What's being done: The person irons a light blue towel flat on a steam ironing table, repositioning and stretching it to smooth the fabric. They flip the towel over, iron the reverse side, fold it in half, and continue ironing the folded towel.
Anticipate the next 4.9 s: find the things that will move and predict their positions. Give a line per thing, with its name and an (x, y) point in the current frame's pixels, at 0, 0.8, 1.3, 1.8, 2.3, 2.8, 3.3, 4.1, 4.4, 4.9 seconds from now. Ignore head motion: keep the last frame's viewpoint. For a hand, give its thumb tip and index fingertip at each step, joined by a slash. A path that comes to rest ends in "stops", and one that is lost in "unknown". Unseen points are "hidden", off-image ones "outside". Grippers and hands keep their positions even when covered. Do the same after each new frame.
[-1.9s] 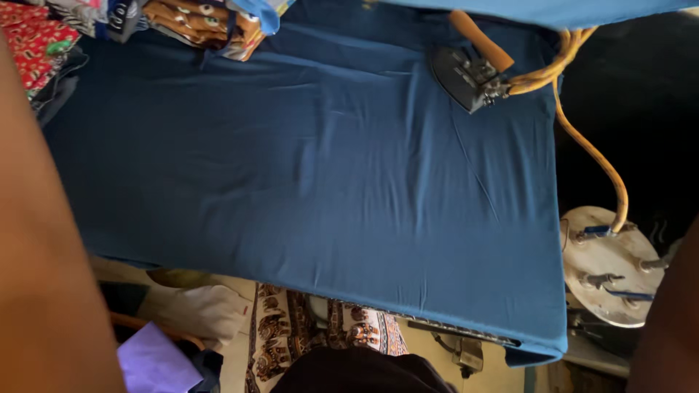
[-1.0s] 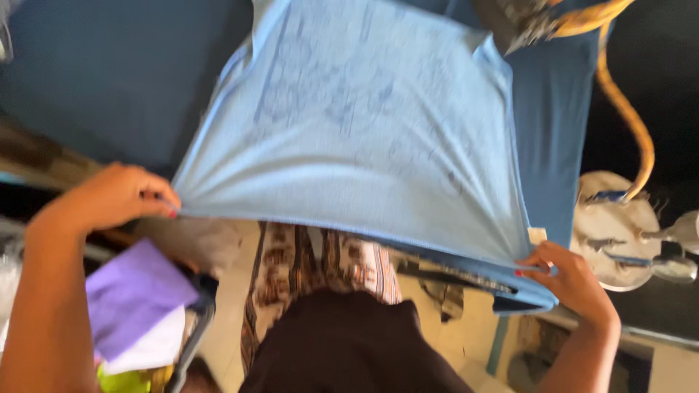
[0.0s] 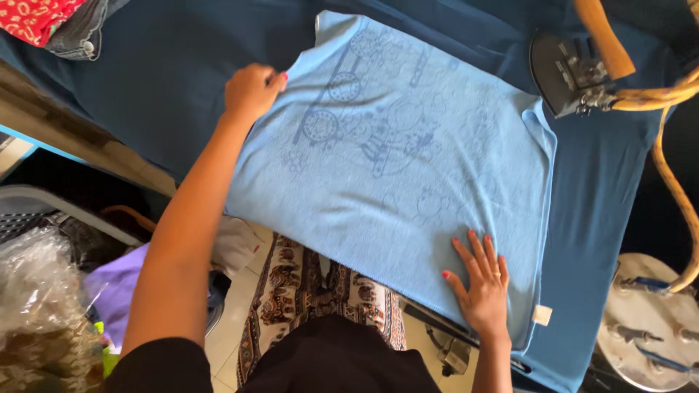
light blue printed towel: (399, 164) (398, 184) (379, 175) (391, 165) (397, 153) (395, 154) (395, 154) (399, 162) stops
left hand: (289, 79)/(282, 89) (324, 28)/outside (323, 144)/(331, 110) (249, 179)/(219, 173) (226, 184)/(207, 188) (200, 176)/(191, 180) (215, 188)/(203, 183) (377, 224)/(378, 176) (422, 197)/(419, 150) (463, 150)/(467, 113)
right hand: (443, 273)/(456, 242) (532, 182)/(543, 174) (529, 169)/(540, 154) (514, 264)/(543, 266) (535, 297)/(547, 311) (526, 308)/(547, 320) (539, 319)/(557, 335) (515, 226)/(551, 206) (546, 164)/(581, 151) (557, 112)/(570, 100)

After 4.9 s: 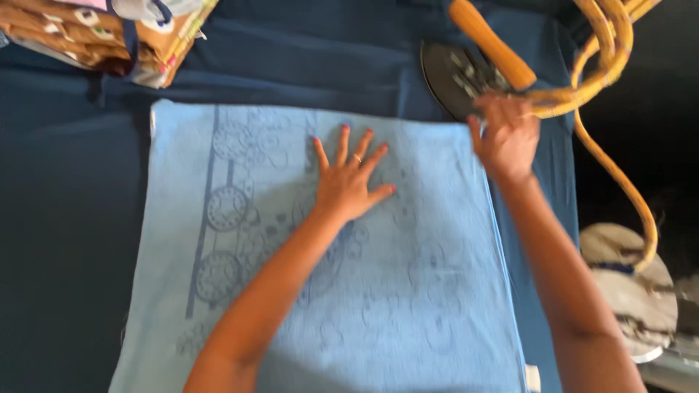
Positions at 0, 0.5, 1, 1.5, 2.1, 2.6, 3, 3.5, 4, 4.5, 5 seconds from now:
steam iron with wooden handle: (470, 71) (506, 79) (494, 199) (442, 133) (398, 152) (378, 168) (352, 172) (323, 149) (292, 144) (263, 141) (222, 132)
left hand: (392, 189)/(381, 146) (392, 194)/(384, 148) (385, 188)/(381, 144) (225, 219)/(213, 177) (155, 227)/(137, 226) (155, 223)/(141, 233) (153, 221)/(140, 233) (156, 219)/(144, 232) stops
right hand: (471, 121)/(479, 107) (519, 47)/(540, 22) (519, 184)/(531, 167) (451, 115)/(476, 108) (399, 137)/(427, 133) (374, 159)/(401, 149) (348, 163)/(368, 142) (311, 139)/(337, 120) (274, 131)/(302, 111) (235, 129)/(261, 104) (176, 118)/(203, 86)

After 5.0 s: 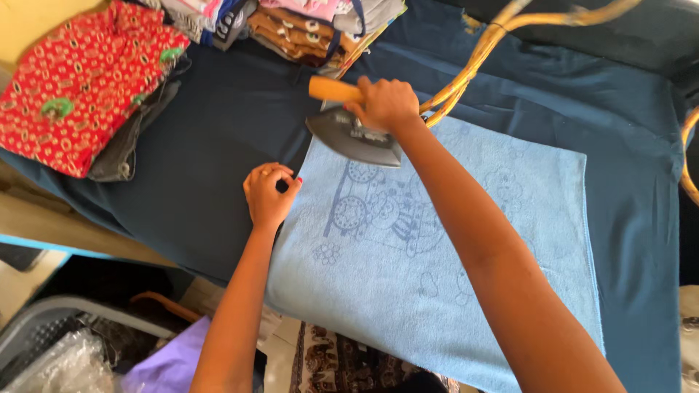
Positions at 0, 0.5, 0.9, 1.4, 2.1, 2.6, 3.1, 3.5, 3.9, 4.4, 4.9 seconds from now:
steam iron with wooden handle: (355, 129) (368, 174) (464, 175) (498, 219) (571, 194) (559, 272) (559, 359) (490, 305) (454, 303) (446, 280) (368, 288)
left hand: (300, 180)/(291, 187) (298, 177)/(290, 179) (297, 176)/(288, 180) (291, 178)/(282, 184) (291, 177)/(282, 183) (288, 186)/(280, 187) (263, 239)/(248, 244) (261, 235)/(252, 239) (271, 227)/(262, 232) (275, 229)/(265, 238) (272, 232)/(268, 239)
right hand: (343, 105)/(365, 88) (369, 161)/(371, 142) (473, 154)/(496, 146) (523, 214)/(511, 189) (603, 175)/(619, 165) (592, 273)/(583, 250) (616, 391)/(606, 357) (529, 310)/(544, 297) (492, 309)/(478, 283) (475, 278)/(493, 270) (388, 288)/(391, 267)

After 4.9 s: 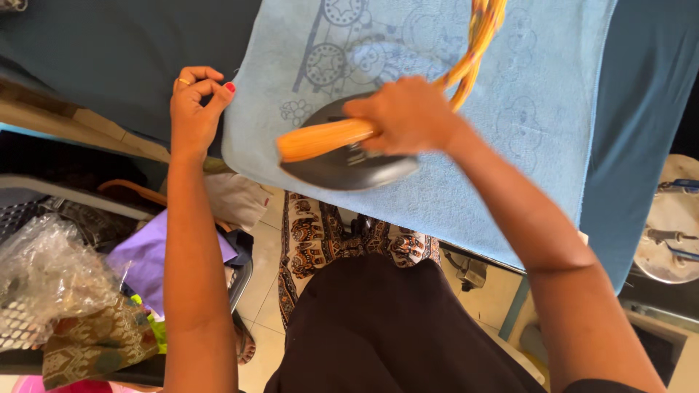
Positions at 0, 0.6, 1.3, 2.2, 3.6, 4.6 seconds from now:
steam iron with wooden handle: (347, 147) (332, 155) (478, 28) outside (396, 17) outside
left hand: (233, 88)/(230, 97) (226, 42)/(211, 24) (280, 56)/(258, 20) (271, 10)/(260, 28) outside (288, 61)/(276, 14)
right hand: (369, 147)/(373, 124) (344, 144)/(345, 120) (497, 1)/outside outside outside outside

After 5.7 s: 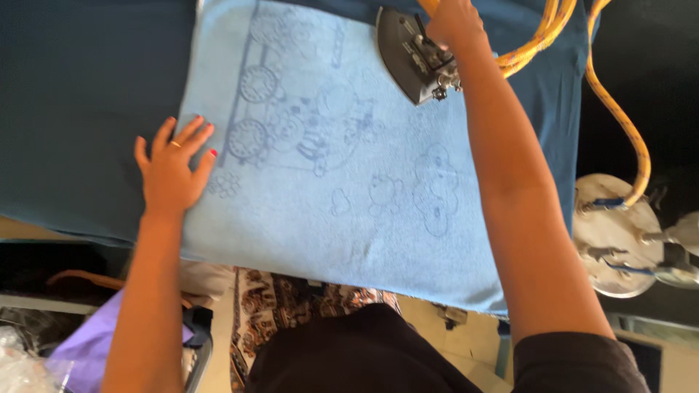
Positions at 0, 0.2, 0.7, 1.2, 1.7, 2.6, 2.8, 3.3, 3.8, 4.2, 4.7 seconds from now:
steam iron with wooden handle: (417, 49) (423, 81) (452, 194) (489, 72) (484, 184) (434, 156) (438, 220) (370, 246) (228, 191) (336, 249) (422, 120)
left hand: (213, 154)/(211, 131) (217, 141)/(212, 137) (349, 161)/(333, 122) (347, 164)/(333, 126) (352, 156)/(338, 120) (249, 167)/(225, 130) (203, 166)/(179, 136) (175, 158)/(167, 166) (132, 134)/(155, 151) (209, 155)/(146, 108) (269, 154)/(241, 114)
right hand: (434, 23)/(440, 5) (442, 62)/(445, 54) (489, 178)/(489, 165) (516, 65)/(522, 68) (525, 187)/(527, 181) (462, 146)/(465, 130) (474, 228)/(459, 208) (399, 256)/(406, 235) (235, 177)/(230, 155) (363, 246)/(342, 223) (448, 97)/(456, 92)

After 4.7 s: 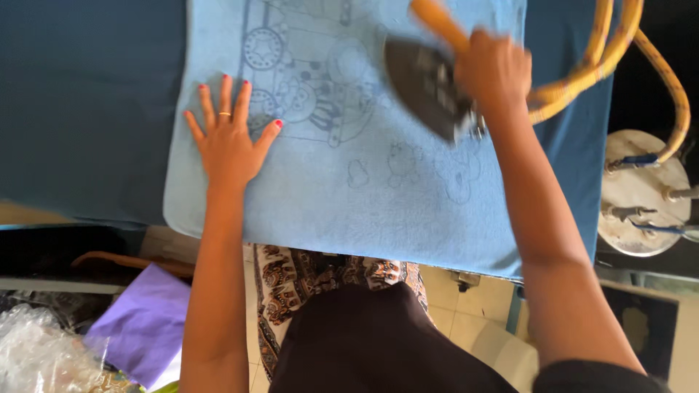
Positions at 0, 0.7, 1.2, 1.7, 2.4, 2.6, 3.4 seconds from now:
steam iron with wooden handle: (435, 79) (470, 152) (478, 166) (512, 22) (419, 86) (397, 24) (378, 169)
left hand: (277, 125)/(243, 84) (278, 125)/(245, 84) (276, 128)/(244, 86) (276, 123)/(247, 86) (278, 118)/(248, 81) (279, 117)/(249, 79) (285, 112)/(248, 75)
right hand: (464, 51)/(473, 45) (507, 147)/(502, 133) (522, 155)/(521, 142) (539, 8)/(544, 11) (435, 65)/(448, 48) outside (407, 154)/(410, 135)

